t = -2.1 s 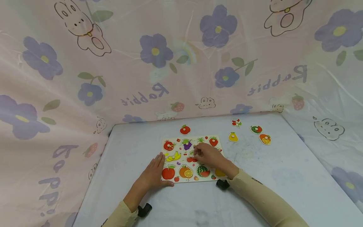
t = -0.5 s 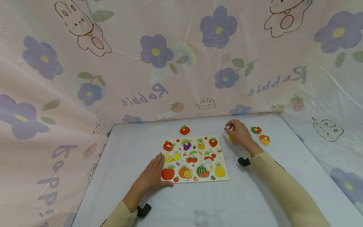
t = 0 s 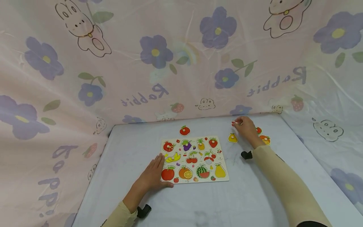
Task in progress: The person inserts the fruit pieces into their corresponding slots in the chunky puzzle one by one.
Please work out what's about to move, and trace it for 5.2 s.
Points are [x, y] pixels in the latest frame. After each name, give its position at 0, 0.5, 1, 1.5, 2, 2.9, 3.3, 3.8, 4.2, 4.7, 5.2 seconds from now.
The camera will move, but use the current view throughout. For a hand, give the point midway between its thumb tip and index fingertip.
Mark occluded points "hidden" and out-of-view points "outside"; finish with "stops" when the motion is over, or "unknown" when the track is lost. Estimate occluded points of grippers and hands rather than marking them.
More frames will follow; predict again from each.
red and white lychee puzzle piece: [235, 124] [236, 124] [236, 124] [235, 125] [237, 126] [232, 125] [228, 125] [225, 129] [221, 133] [216, 141] [214, 148]
right hand: [237, 123] [238, 124] [239, 125] [238, 126] [241, 127] [235, 125] [232, 126] [229, 129] [226, 133] [221, 139] [218, 146]

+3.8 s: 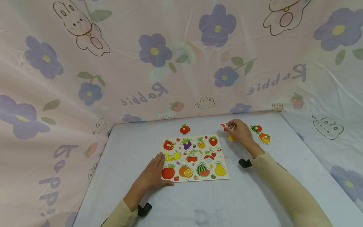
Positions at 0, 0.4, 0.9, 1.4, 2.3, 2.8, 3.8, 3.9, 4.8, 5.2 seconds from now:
red and white lychee puzzle piece: [225, 127] [221, 132] [216, 140] [214, 146] [210, 153] [209, 156] stops
right hand: [229, 127] [226, 132] [221, 138] [218, 144] [213, 152] [212, 155] [212, 156] [212, 156] [211, 156] [207, 149]

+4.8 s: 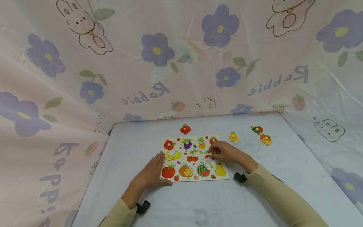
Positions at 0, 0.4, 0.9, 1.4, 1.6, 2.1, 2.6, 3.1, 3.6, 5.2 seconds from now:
right hand: [212, 156] [208, 149] [201, 140] [197, 134] [195, 132] [190, 130] [187, 130] [186, 130] [186, 130] [188, 134]

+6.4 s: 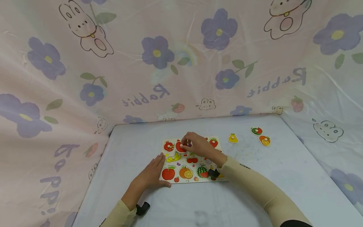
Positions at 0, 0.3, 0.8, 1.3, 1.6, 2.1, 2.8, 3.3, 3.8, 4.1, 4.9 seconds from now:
red apple puzzle piece: [181, 146] [180, 149] [177, 155] [173, 161] [171, 165] [169, 169] [168, 172] stops
right hand: [183, 147] [182, 150] [179, 156] [175, 162] [173, 165] [170, 169] [169, 172] [169, 172] [169, 174] [170, 174] [181, 165]

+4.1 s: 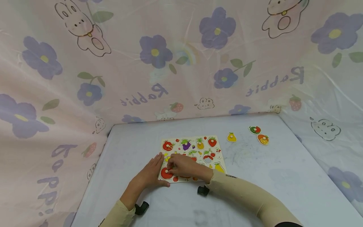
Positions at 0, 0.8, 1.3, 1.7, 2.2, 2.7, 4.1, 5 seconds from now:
right hand: [169, 173] [180, 165] [189, 159] [200, 154] [217, 149] [237, 141] [268, 137] [268, 140]

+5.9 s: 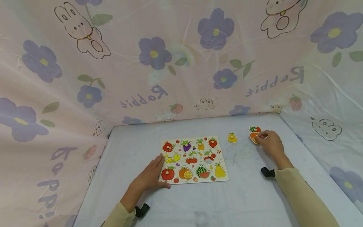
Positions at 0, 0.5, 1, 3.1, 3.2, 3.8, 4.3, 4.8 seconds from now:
orange fruit puzzle piece: [255, 138] [249, 137] [242, 136] [213, 145] [212, 145] [203, 154] [197, 159] [191, 164]
right hand: [260, 138] [252, 137] [246, 137] [217, 146] [215, 146] [206, 154] [199, 159] [194, 166]

